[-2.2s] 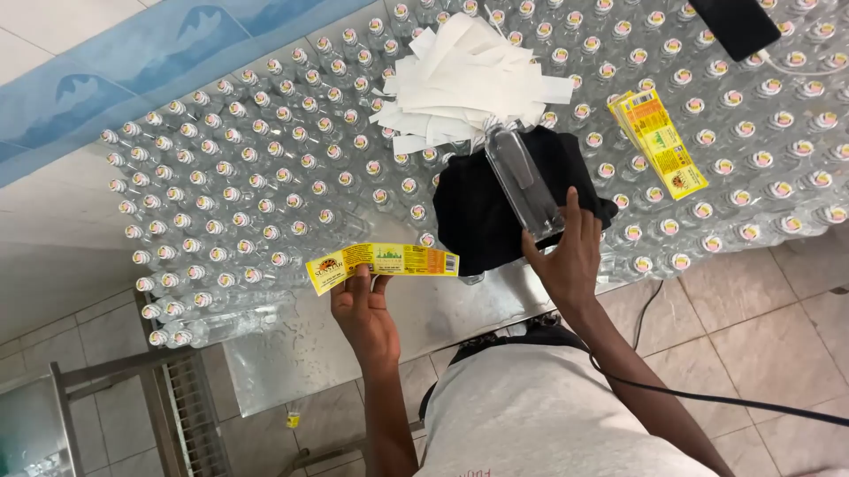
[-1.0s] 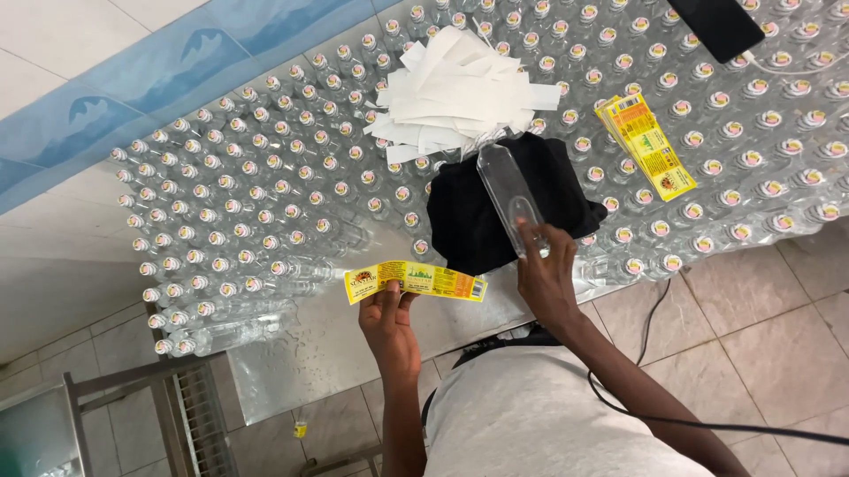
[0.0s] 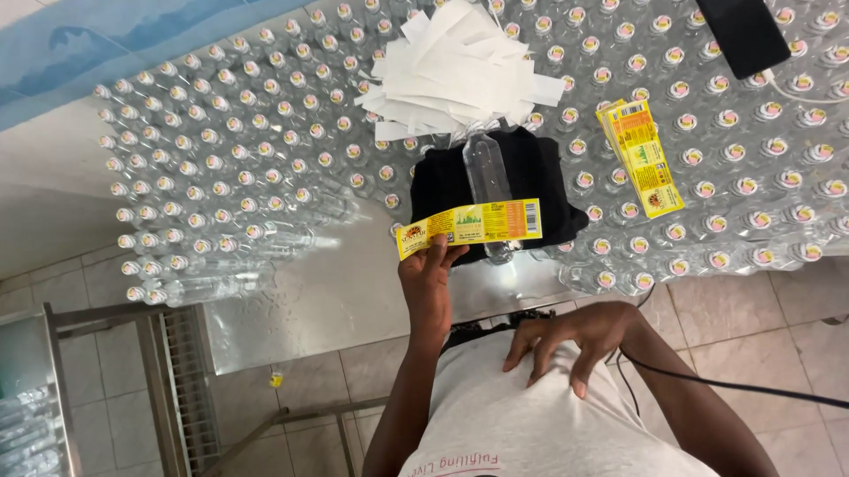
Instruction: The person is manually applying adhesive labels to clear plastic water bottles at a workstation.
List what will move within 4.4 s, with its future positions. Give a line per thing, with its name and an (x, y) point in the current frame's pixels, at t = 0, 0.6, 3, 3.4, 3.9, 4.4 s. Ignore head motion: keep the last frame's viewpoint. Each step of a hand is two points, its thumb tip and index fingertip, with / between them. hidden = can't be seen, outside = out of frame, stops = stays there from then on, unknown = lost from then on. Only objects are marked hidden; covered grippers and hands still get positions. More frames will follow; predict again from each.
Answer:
clear plastic water bottle: (488, 189) (488, 189) (429, 335) outside outside outside
yellow adhesive label: (470, 224) (491, 219) (494, 403) outside outside outside
left hand: (442, 238)/(436, 231) (465, 236)/(454, 225) (424, 367)/(374, 311) outside/(390, 472) outside outside
right hand: (580, 393)/(536, 384) (543, 260)/(529, 237) (503, 322)/(478, 279) (482, 444)/(447, 413) outside/(415, 446) outside

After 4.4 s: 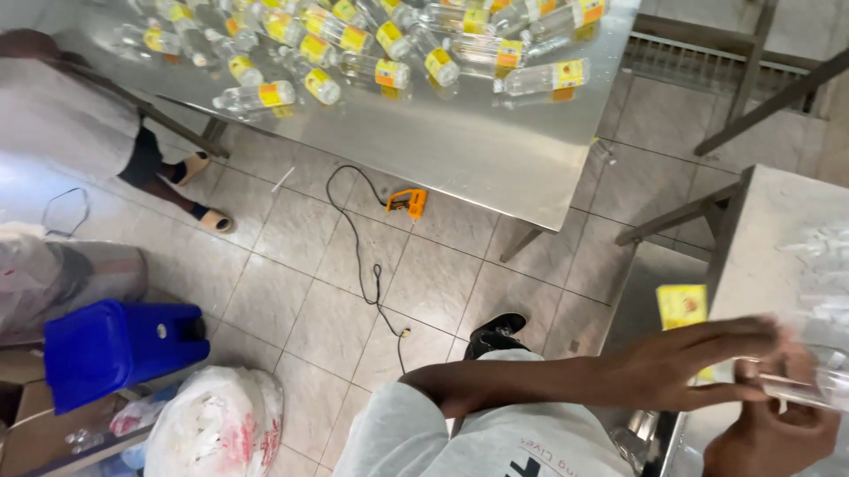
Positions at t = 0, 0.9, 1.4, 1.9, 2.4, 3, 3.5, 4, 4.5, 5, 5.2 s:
clear plastic water bottle: (793, 371) (617, 282) (558, 238) (457, 68) (487, 83) (487, 83) (487, 83) (487, 83) hidden hidden hidden
yellow adhesive label: (686, 318) (588, 298) (552, 269) (461, 99) (461, 75) (461, 75) (461, 75) (461, 75) hidden hidden hidden
left hand: (750, 401)/(776, 347) (610, 319)/(600, 273) (566, 284)/(568, 249) (480, 110)/(449, 91) (579, 178)/(556, 153) outside outside outside outside outside outside
right hand: (743, 366)/(768, 353) (599, 304)/(629, 286) (575, 264)/(597, 226) (616, 399)/(636, 379) (646, 441)/(665, 442) outside outside outside outside outside outside

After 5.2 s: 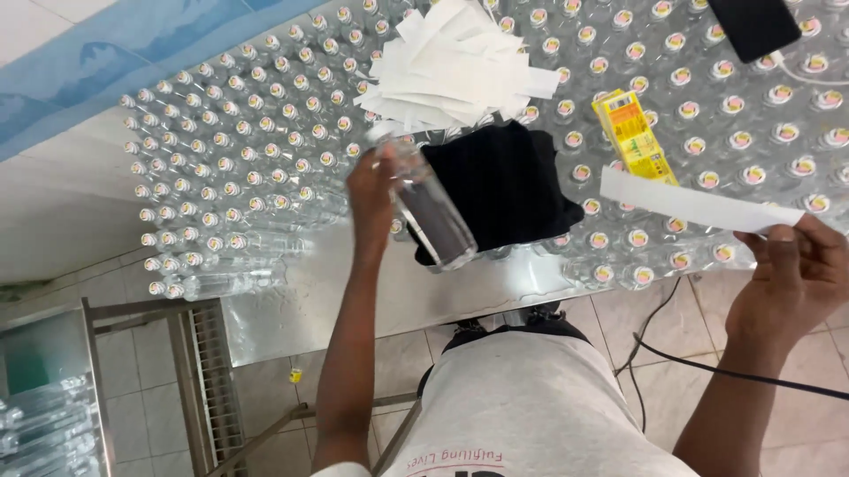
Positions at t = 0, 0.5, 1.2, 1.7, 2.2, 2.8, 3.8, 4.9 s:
clear plastic water bottle: (427, 201) (479, 186) (479, 177) stops
yellow adhesive label: (696, 205) (692, 209) (599, 244) (562, 236) (568, 244) (500, 231) (578, 252) (737, 200)
white label backing strip: hidden hidden hidden hidden hidden hidden (558, 269) (447, 74)
left hand: (393, 156)/(400, 148) (471, 127)/(469, 140) (570, 219)/(568, 199) (539, 222)/(534, 206) (552, 237)/(538, 224) (466, 213)/(451, 196) (591, 263)/(593, 234) (384, 45)/(371, 45)
right hand: (781, 231)/(799, 222) (773, 219)/(782, 209) (594, 211)/(603, 185) (535, 240)/(546, 208) (579, 226)/(568, 226) (607, 255)/(598, 246) (583, 254)/(588, 248) (758, 214)/(759, 210)

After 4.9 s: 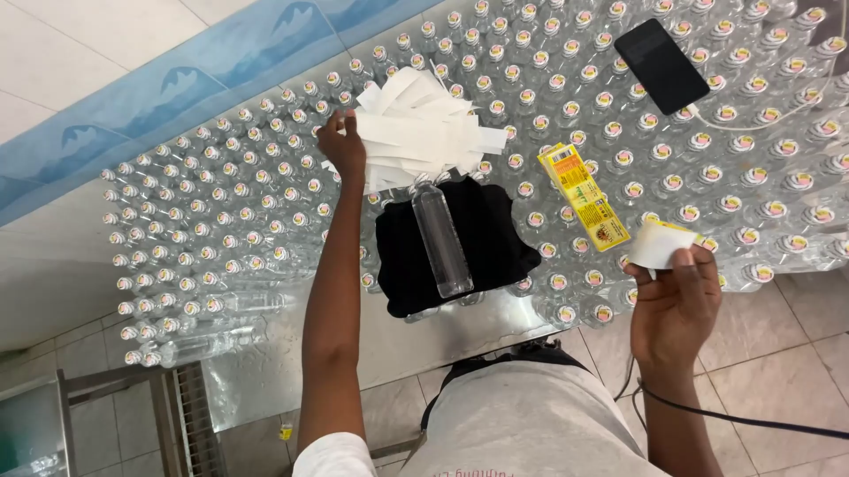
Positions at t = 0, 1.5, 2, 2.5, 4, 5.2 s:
clear plastic water bottle: (440, 238) (440, 238) (440, 238) (440, 238) (457, 286) (351, 422)
yellow adhesive label: (663, 244) (443, 265) (449, 264) (454, 261) (509, 316) (309, 464)
left hand: (347, 112)/(336, 111) (423, 277)/(416, 270) (425, 278)/(416, 262) (434, 275)/(427, 281) (482, 279)/(429, 257) (336, 475)/(287, 472)
right hand: (682, 256)/(684, 252) (458, 267)/(472, 256) (462, 267)/(474, 253) (464, 269)/(479, 258) (517, 317)/(498, 249) (346, 476)/(344, 417)

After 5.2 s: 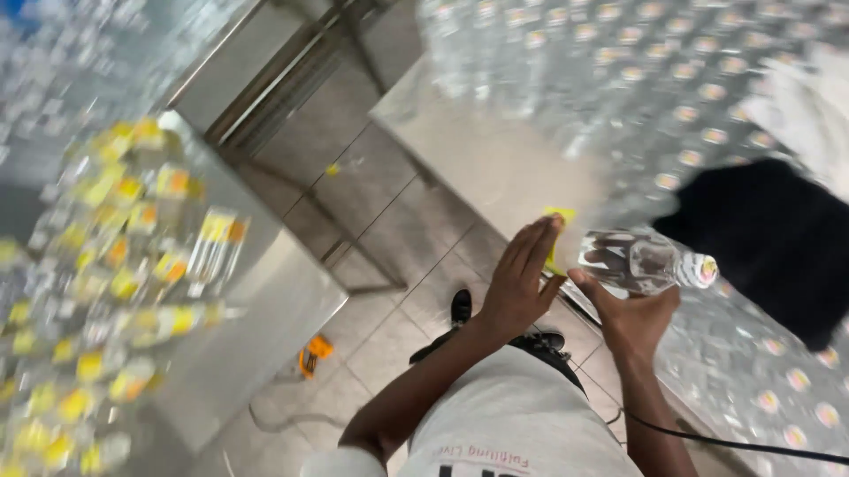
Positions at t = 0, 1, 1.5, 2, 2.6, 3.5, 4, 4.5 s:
clear plastic water bottle: (637, 260) (210, 349) hidden hidden hidden hidden hidden hidden
yellow adhesive label: (557, 238) (241, 337) hidden hidden hidden hidden hidden hidden
stack of yellow labels: outside outside outside outside outside (821, 334) outside outside
left hand: (571, 271)/(557, 224) (235, 326)/(211, 344) (344, 176)/(306, 175) (575, 257)/(549, 227) outside outside outside outside
right hand: (570, 280)/(618, 248) (489, 301)/(493, 262) (640, 280)/(654, 259) outside outside (810, 389)/(768, 378) outside/(814, 435) outside

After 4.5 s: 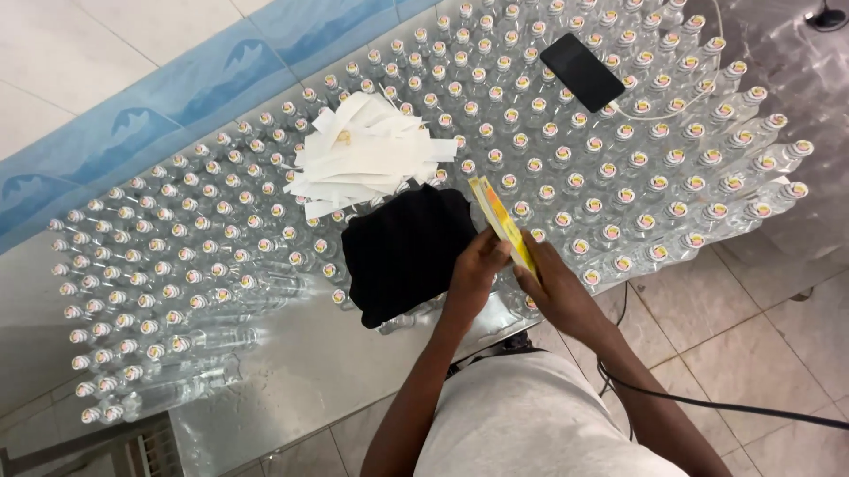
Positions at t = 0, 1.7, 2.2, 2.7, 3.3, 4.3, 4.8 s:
stack of yellow labels: (503, 228) hidden hidden (539, 184) (517, 202) stops
clear plastic water bottle: hidden (171, 396) (159, 399) (172, 413) (389, 266) (386, 269) (343, 284)
yellow adhesive label: hidden hidden hidden (566, 168) (585, 206) (503, 248) (473, 262)
left hand: (510, 244)/(501, 218) (184, 393)/(150, 403) (166, 388)/(128, 414) (165, 409)/(120, 424) (384, 221)/(366, 222) (407, 208)/(356, 195) (395, 225)/(378, 208)

